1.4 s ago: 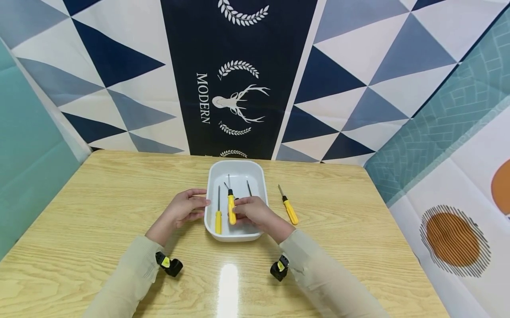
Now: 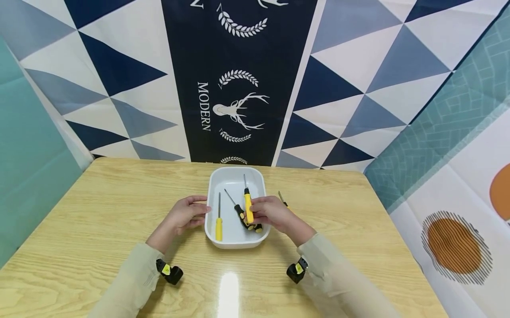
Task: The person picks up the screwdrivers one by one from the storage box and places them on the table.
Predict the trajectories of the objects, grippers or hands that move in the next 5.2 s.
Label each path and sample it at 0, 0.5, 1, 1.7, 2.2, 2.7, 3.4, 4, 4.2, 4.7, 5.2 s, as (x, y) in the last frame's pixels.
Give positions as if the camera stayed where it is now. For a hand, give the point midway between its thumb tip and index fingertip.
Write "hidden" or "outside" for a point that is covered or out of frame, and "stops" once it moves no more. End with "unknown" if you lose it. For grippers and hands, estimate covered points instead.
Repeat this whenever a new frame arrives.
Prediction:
yellow screwdriver with black collar: (248, 199) (254, 197) (260, 195) (269, 194) (275, 194) (284, 196) (296, 200) (299, 204) (300, 206) stops
right hand: (257, 207) (263, 203) (269, 201) (279, 200) (285, 200) (293, 202) (305, 206) (308, 210) (310, 210) stops

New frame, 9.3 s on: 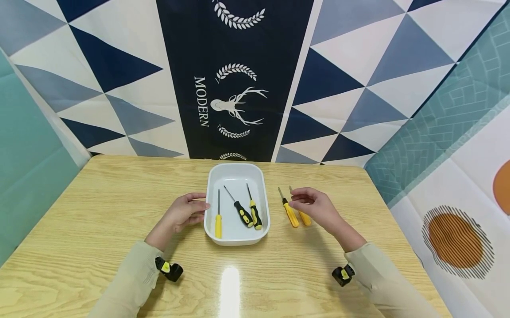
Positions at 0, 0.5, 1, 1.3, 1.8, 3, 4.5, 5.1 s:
right hand: (298, 198) (289, 201) (283, 203) (277, 205) (268, 208) (254, 210) (239, 211) (234, 217)

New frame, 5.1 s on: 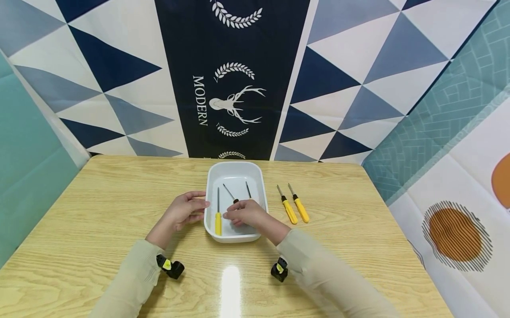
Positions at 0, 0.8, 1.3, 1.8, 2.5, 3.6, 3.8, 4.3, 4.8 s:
right hand: (233, 214) (226, 220) (225, 220) (225, 221) (225, 227) (228, 228) (228, 227) (230, 226) (232, 220)

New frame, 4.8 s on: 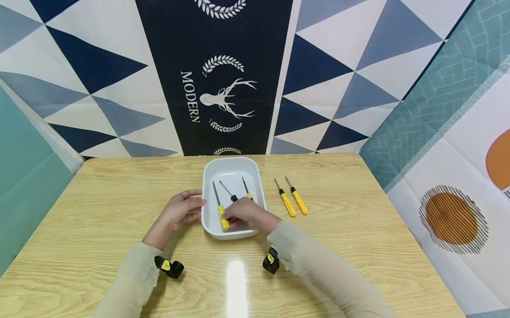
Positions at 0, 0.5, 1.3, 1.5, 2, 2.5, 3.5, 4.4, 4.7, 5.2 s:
long all-yellow-handled screwdriver: (220, 208) (221, 206) (223, 203) (225, 202) (228, 201) (231, 198) (238, 194) (246, 188) (249, 187) (256, 186)
right hand: (230, 216) (231, 213) (234, 211) (236, 209) (238, 208) (241, 206) (248, 201) (257, 196) (261, 195) (267, 193)

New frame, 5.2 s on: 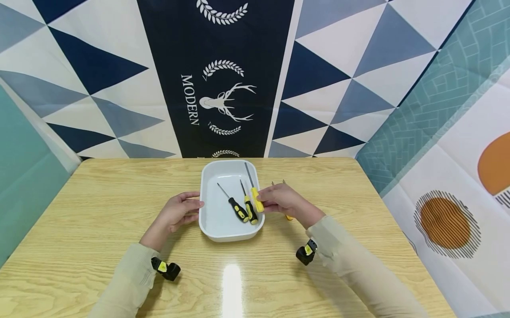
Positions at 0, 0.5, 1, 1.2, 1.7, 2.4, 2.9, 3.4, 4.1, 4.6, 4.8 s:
long all-yellow-handled screwdriver: (254, 189) (262, 187) (267, 187) (272, 186) (282, 186) (292, 187) (295, 188) (300, 190) (303, 191) stops
right hand: (265, 196) (273, 194) (279, 194) (282, 193) (293, 193) (303, 194) (306, 194) (310, 195) (314, 196) stops

